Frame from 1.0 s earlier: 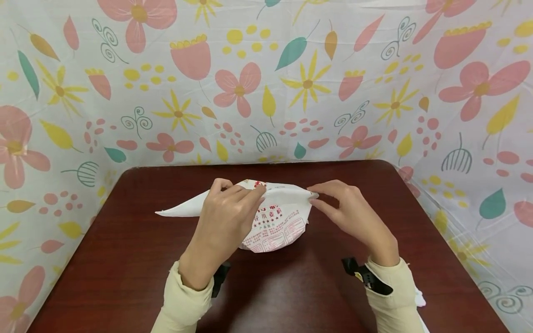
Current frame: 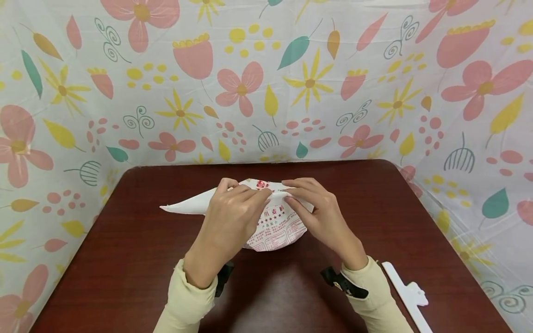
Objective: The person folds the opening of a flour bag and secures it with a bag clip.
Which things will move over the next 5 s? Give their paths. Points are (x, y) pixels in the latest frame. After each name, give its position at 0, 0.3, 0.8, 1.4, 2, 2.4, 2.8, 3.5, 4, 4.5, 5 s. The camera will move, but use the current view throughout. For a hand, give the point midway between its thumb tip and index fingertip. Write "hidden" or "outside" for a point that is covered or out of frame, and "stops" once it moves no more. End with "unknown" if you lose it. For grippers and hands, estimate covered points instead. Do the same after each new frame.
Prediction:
right hand: (292, 198) (286, 197) (287, 198) (295, 196) (310, 195) (317, 194) (318, 195) (326, 203) (339, 218) (382, 233) (390, 249)

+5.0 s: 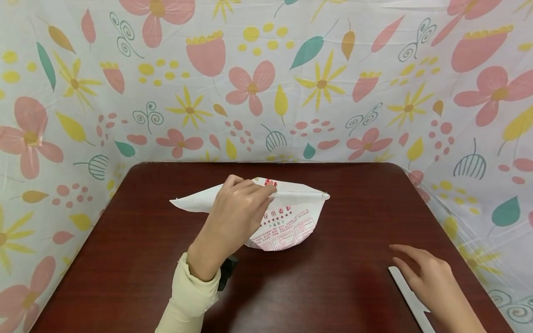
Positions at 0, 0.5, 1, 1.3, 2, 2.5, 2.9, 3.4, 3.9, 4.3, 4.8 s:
white plastic bag clip: (411, 300) (411, 300) (411, 300) (415, 300) (415, 302) (399, 294) (384, 278) (371, 264) (361, 255) (350, 245) (334, 224)
right hand: (399, 254) (410, 268) (416, 284) (425, 293) (423, 288) (403, 285) (389, 275) (375, 260) (366, 253) (353, 241) (334, 221)

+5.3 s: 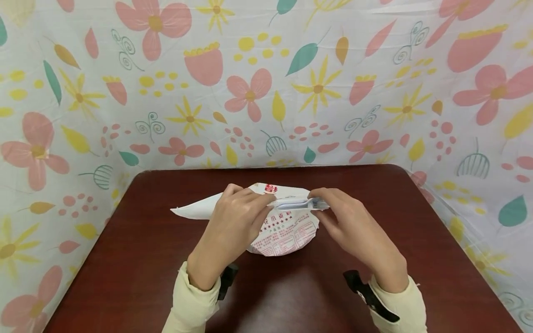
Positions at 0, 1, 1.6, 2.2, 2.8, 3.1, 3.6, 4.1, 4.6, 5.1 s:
right hand: (319, 206) (323, 208) (328, 203) (333, 201) (330, 202) (326, 201) (326, 202) (325, 200) (325, 203) (321, 203)

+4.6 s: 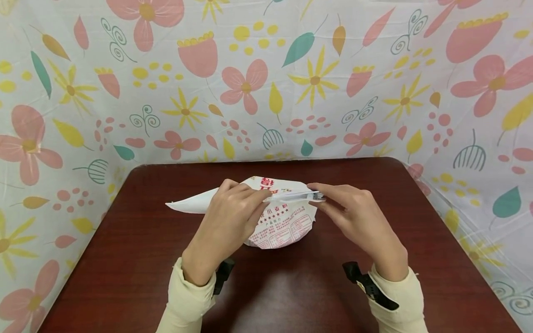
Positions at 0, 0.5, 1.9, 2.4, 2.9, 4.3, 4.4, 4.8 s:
right hand: (321, 196) (318, 196) (316, 201) (313, 196) (315, 198) (312, 200) stops

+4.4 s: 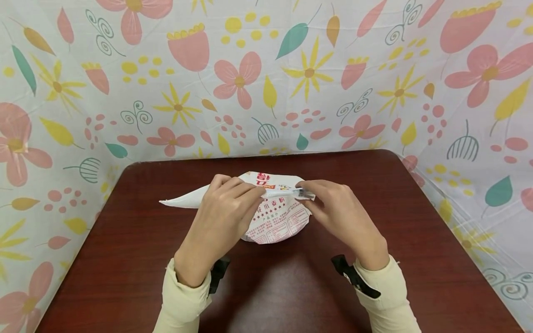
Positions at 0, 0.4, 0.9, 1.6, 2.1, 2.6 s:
white plastic bag clip: (291, 193) (290, 194) (289, 195) (287, 197) (290, 208) (286, 220)
left hand: (271, 195) (271, 194) (271, 198) (270, 204) (269, 213) (271, 214)
right hand: (308, 195) (307, 197) (305, 198) (303, 198) (301, 212) (299, 221)

